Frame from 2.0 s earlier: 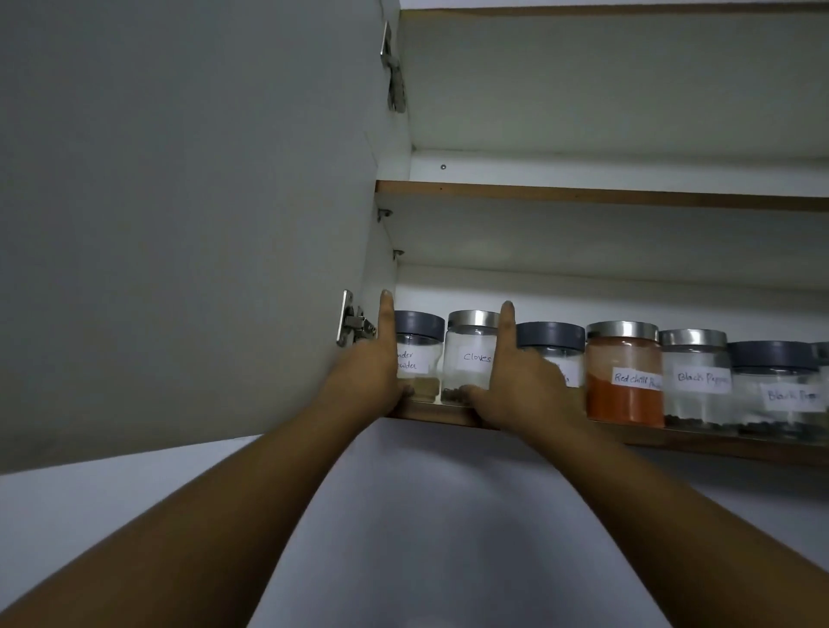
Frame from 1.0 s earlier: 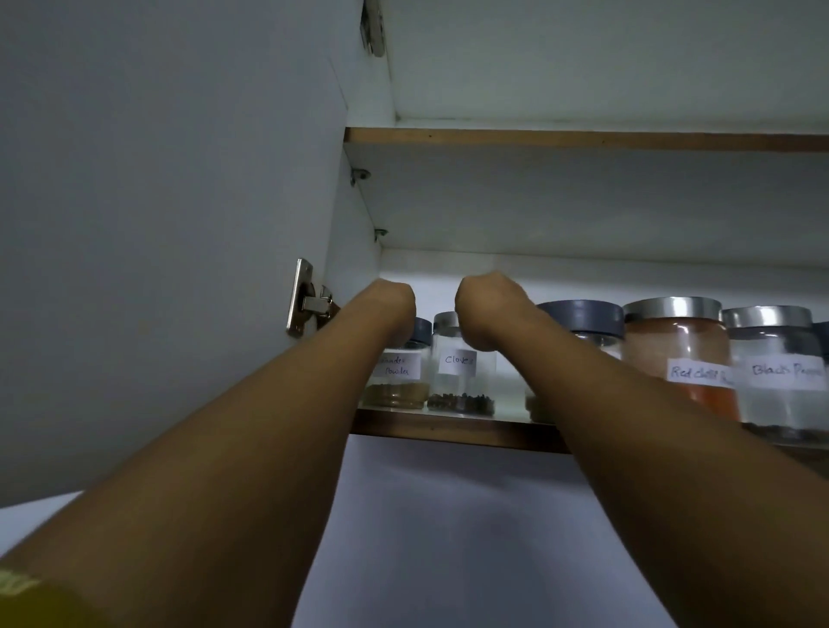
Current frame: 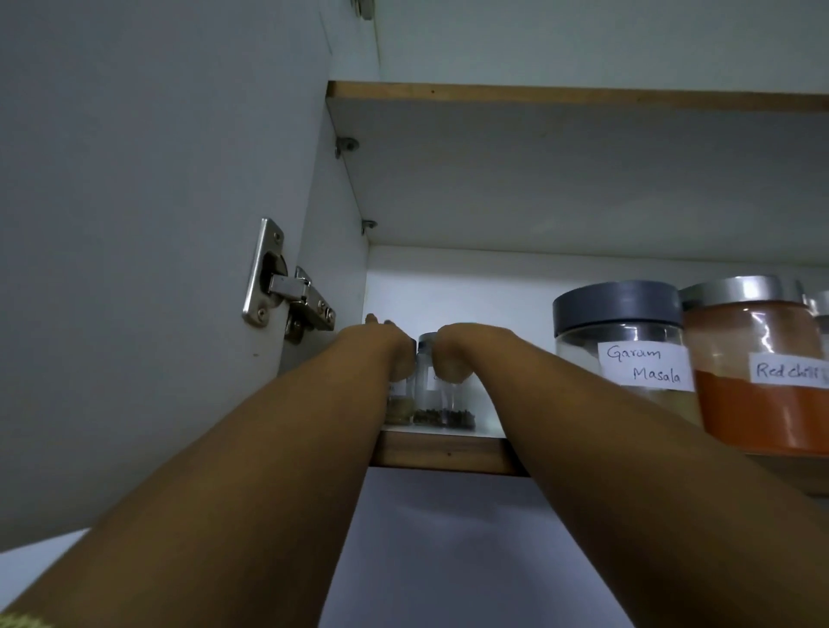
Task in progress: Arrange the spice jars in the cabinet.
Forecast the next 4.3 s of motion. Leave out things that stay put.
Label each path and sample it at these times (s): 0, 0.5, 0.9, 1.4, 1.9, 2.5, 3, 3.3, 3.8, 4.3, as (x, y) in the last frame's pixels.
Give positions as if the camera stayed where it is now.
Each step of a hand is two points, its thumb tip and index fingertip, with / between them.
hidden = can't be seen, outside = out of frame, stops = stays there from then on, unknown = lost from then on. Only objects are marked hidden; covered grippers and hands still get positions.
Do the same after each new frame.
coriander powder jar with grey lid: (400, 392) (382, 365) stops
cloves jar with silver lid: (444, 386) (443, 403) stops
garam masala jar with grey lid: (627, 360) (627, 360) (627, 360) (642, 374) (572, 383) (524, 389) (517, 390) (519, 389) (511, 356) (511, 356)
red chilli powder jar with silver lid: (756, 365) (756, 365) (756, 365) (733, 373) (657, 380) (581, 392) (575, 397) (572, 400) (568, 405) (568, 405)
black pepper jar with silver lid: (823, 324) (823, 324) (823, 324) (823, 324) (823, 324) (823, 324) (823, 324) (823, 324) (823, 324) outside
left hand: (392, 360)/(393, 319) (409, 333)/(409, 287) (601, 312)/(584, 281) (674, 309)/(663, 311) (586, 330)/(594, 331) (523, 349)/(541, 339) (523, 351)/(532, 336) (519, 360)/(530, 340) (604, 352)/(595, 301) outside
right hand: (442, 374)/(436, 347) (422, 334)/(421, 267) (603, 304)/(581, 247) outside/(784, 303) (720, 322)/(709, 329) (617, 366)/(606, 358) unknown

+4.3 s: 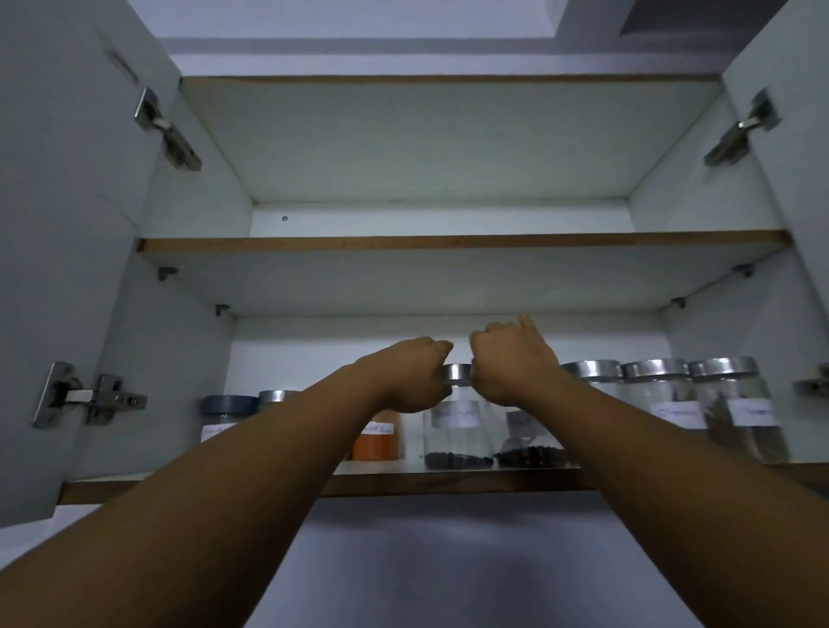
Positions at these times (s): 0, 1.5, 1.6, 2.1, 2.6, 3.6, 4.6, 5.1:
black pepper jar with silver lid: (456, 417) (428, 427) (426, 428) (427, 428) (448, 423) stops
black pepper jar with grey lid: (528, 425) (481, 432) (479, 433) (471, 437) (525, 432) stops
fennel jar with silver lid: (597, 382) (597, 382) (597, 382) (597, 382) (597, 382) (607, 416) (543, 424) (531, 427)
ground cinnamon jar with silver lid: (665, 399) (665, 399) (665, 399) (665, 399) (665, 399) (675, 416) (600, 425) (576, 426)
left hand: (450, 383)/(449, 347) (417, 389)/(425, 384) (418, 393)/(424, 382) (414, 407)/(424, 374) (417, 400)/(446, 357) (611, 362)/(610, 333) (534, 381)/(528, 386) (521, 382)/(516, 387)
right hand: (464, 363)/(475, 350) (480, 410)/(476, 398) (480, 410)/(477, 399) (470, 412)/(471, 417) (465, 397)/(458, 354) (695, 387)/(669, 368) (595, 393)/(596, 397) (583, 406)/(573, 398)

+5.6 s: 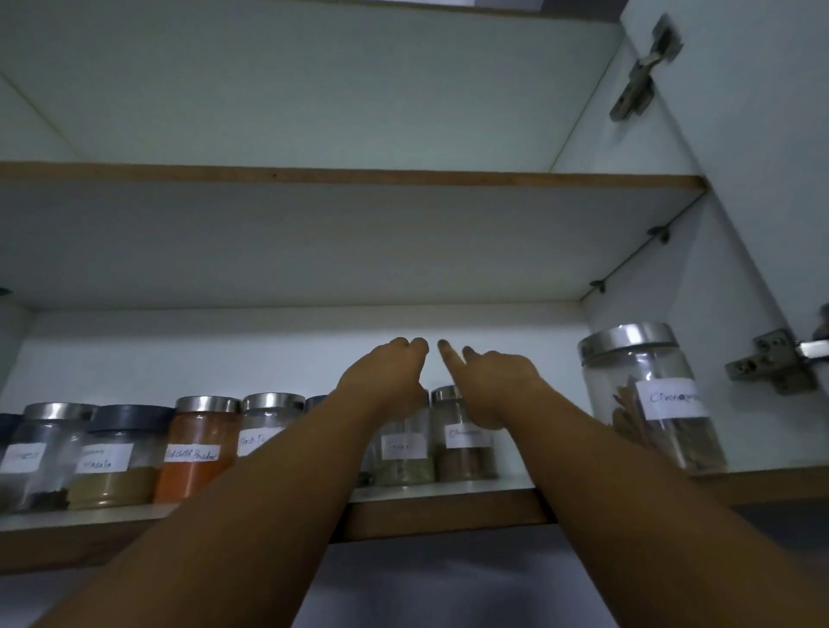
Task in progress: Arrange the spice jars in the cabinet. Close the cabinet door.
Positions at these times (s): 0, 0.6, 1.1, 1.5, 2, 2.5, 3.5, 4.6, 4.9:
cinnamon sticks jar with silver lid: (652, 399) (652, 399) (600, 413) (547, 426) (521, 432) (521, 432) (506, 426) stops
left hand: (419, 388)/(424, 344) (429, 421)/(408, 454) (430, 471)/(404, 515) (438, 436)/(400, 490) (441, 444)/(399, 494) (435, 445)/(394, 494) (438, 440)/(399, 489) unknown
right hand: (465, 396)/(441, 335) (564, 323)/(549, 295) (590, 369)/(563, 347) (547, 375)/(543, 380) (542, 411)/(520, 392) (547, 424)/(520, 398) (474, 462)/(476, 473) outside/(159, 557) unknown

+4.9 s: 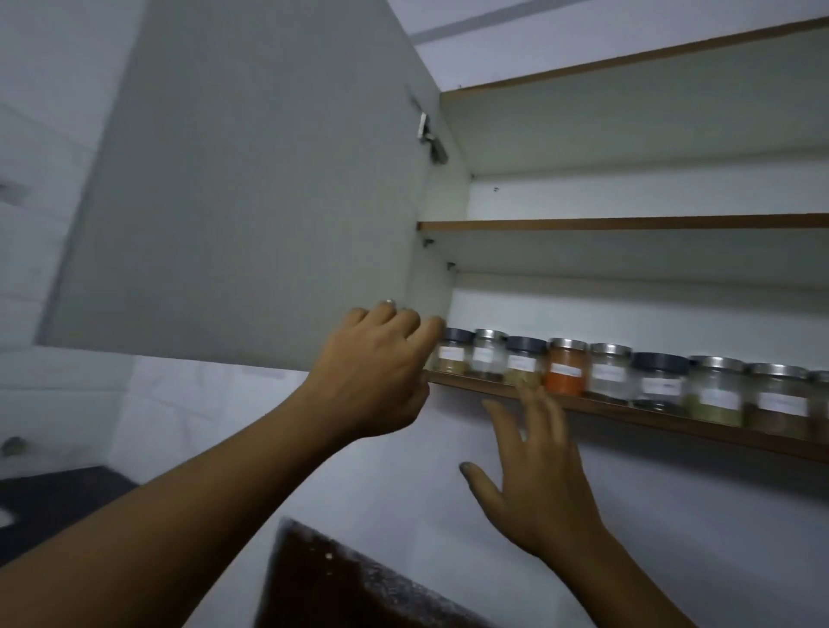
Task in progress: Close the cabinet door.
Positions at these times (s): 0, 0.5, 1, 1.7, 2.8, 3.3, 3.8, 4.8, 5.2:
wooden cabinet door, left-hinged: (253, 188) (253, 188) (244, 171) (342, 155) (562, 247) (532, 269) (530, 292) (522, 255) (522, 255)
left hand: (421, 372)/(427, 330) (134, 320)/(119, 222) (140, 273)/(123, 229) (336, 311)/(300, 270) (699, 415)/(673, 336) (698, 411)/(666, 364) (687, 410)/(666, 367) (702, 480)/(662, 401) outside
right hand: (458, 458)/(484, 395) (122, 384)/(212, 310) (108, 338)/(187, 282) (273, 382)/(323, 327) (631, 454)/(673, 416) (635, 437)/(715, 407) (637, 445)/(690, 407) (683, 494)/(737, 444) outside

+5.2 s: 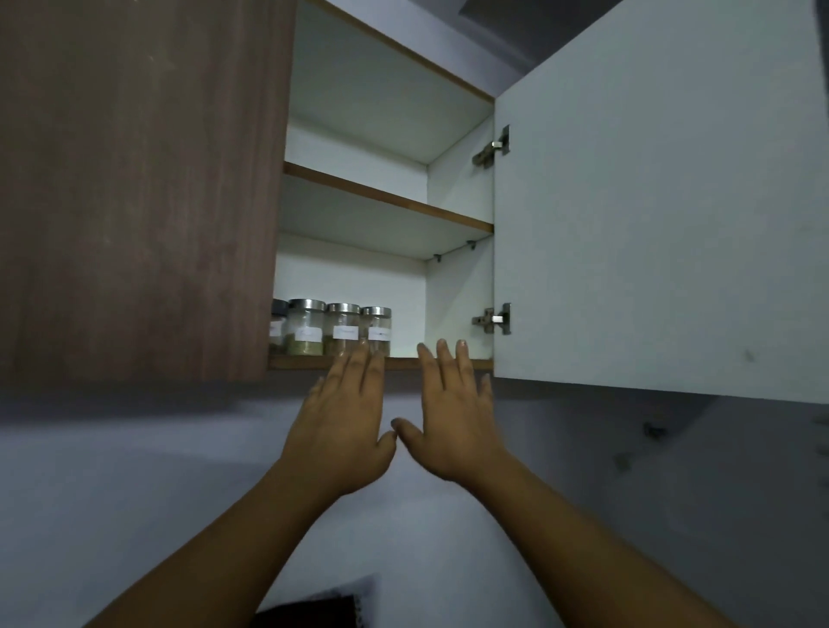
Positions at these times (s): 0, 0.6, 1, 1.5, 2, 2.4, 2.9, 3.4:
wooden cabinet door, right-hinged: (661, 207) (661, 207) (644, 206) (635, 211) (601, 190) (502, 163) (442, 193) (416, 209)
left hand: (401, 420)/(377, 340) (730, 433)/(699, 355) (807, 422)/(781, 341) (825, 404)/(778, 314) (739, 391)/(682, 291) (545, 390)/(506, 330) (380, 366)/(348, 338) (319, 371)/(283, 337)
right hand: (391, 413)/(423, 337) (737, 355)/(799, 275) (808, 348)/outside (821, 338)/outside (723, 300)/(765, 245) (528, 308)/(544, 235) (351, 323)/(332, 298) (284, 332)/(276, 305)

